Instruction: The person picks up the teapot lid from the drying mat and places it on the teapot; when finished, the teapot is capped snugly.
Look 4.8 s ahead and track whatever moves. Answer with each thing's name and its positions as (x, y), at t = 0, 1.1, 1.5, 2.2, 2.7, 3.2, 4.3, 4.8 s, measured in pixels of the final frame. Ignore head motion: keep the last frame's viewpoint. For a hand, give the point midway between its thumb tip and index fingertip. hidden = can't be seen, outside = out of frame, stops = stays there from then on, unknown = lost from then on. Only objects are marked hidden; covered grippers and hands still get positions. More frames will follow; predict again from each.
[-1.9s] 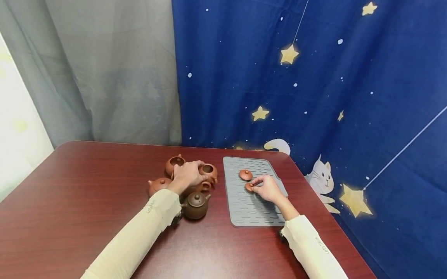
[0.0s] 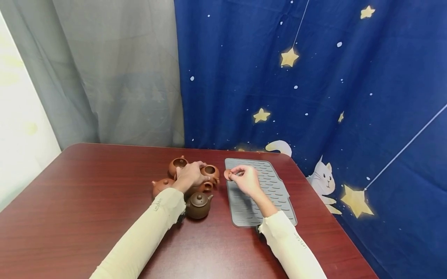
small reddish clay teapot lid: (228, 175) (215, 168) (212, 168) (209, 168) stops
left hand: (204, 172) (203, 172) (204, 172) (204, 172) (204, 172) (200, 166) (172, 162) (172, 163)
right hand: (226, 175) (213, 168) (210, 167) (207, 167) (207, 169) (227, 169) (242, 173) (244, 174)

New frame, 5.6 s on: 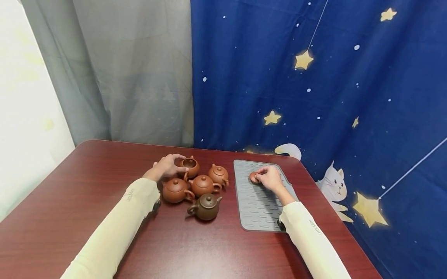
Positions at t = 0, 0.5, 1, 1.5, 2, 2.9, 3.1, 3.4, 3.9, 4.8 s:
round reddish clay teapot lid: (254, 177) (247, 174) (240, 170) (232, 168) (225, 166) (211, 163) (209, 163) (205, 163) (201, 161) (190, 161)
right hand: (253, 175) (245, 172) (238, 168) (230, 165) (224, 164) (209, 161) (206, 161) (203, 161) (199, 160) (187, 159)

